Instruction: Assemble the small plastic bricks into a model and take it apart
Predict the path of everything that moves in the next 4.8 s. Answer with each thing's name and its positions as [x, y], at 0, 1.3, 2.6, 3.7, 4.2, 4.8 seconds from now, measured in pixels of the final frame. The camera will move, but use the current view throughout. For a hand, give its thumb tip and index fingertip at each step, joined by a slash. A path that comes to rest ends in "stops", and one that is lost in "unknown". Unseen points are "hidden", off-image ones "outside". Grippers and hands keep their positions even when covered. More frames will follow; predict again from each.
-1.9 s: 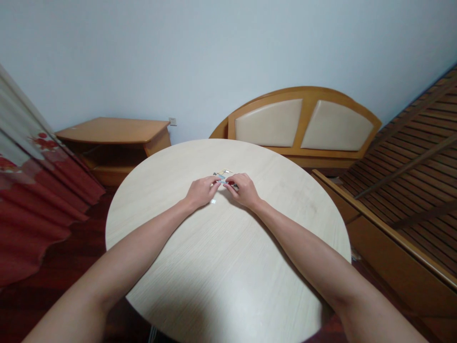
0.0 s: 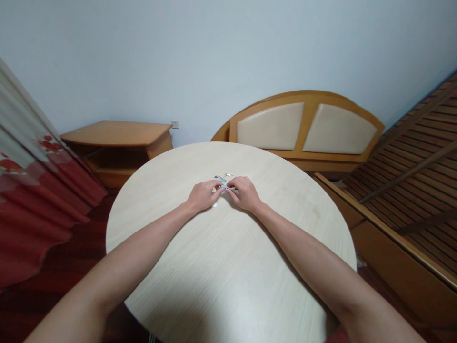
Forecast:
small gray plastic brick: [224, 189] [248, 180] [247, 195] [248, 204] stops
thin tan plastic brick: hidden [225, 176] [225, 176] [229, 175] [250, 175] [252, 176]
right hand: [225, 190]/[227, 189] [251, 183]/[251, 184] [250, 194]/[250, 196] [240, 178]/[234, 174] [249, 180]/[249, 176] [256, 178]/[254, 179]

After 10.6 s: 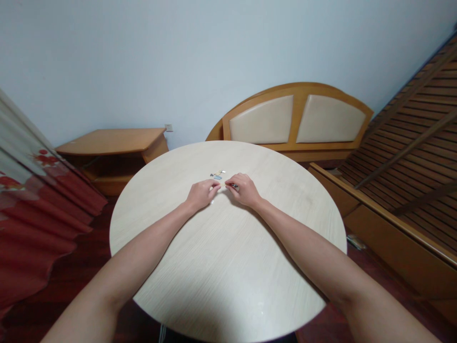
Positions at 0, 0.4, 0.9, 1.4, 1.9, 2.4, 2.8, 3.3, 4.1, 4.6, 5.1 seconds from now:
thin tan plastic brick: [223, 184] [223, 185] [222, 186] [222, 185] [222, 185] [222, 185] [222, 185] [223, 184] [208, 185] [208, 185] [205, 185]
left hand: [219, 187]/[220, 187] [219, 188]/[219, 188] [219, 188]/[219, 188] [219, 188]/[219, 187] [219, 188]/[220, 187] [219, 188]/[219, 188] [220, 189]/[220, 189] [220, 187]/[221, 186] [208, 186]/[204, 185] stops
right hand: [226, 186]/[225, 187] [225, 187]/[224, 187] [225, 186]/[224, 189] [224, 186]/[225, 188] [224, 186]/[225, 187] [224, 186]/[226, 187] [224, 186]/[226, 188] [224, 186]/[226, 188] [226, 183]/[226, 187] [225, 180]/[224, 182] [214, 181]/[213, 184]

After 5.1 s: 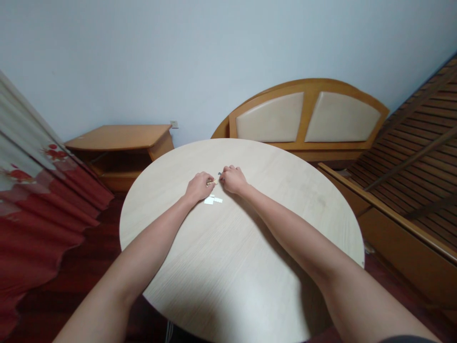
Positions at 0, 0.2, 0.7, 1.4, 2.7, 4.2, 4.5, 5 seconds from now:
left hand: [214, 183]/[213, 182] [215, 182]/[215, 181] [224, 186]/[226, 186] [223, 183]/[224, 184] [224, 184]/[227, 181] [225, 184]/[226, 185] stops
right hand: [222, 180]/[221, 182] [226, 185]/[223, 188] [231, 187]/[224, 186] [231, 180]/[229, 184] [230, 181]/[228, 183] stops

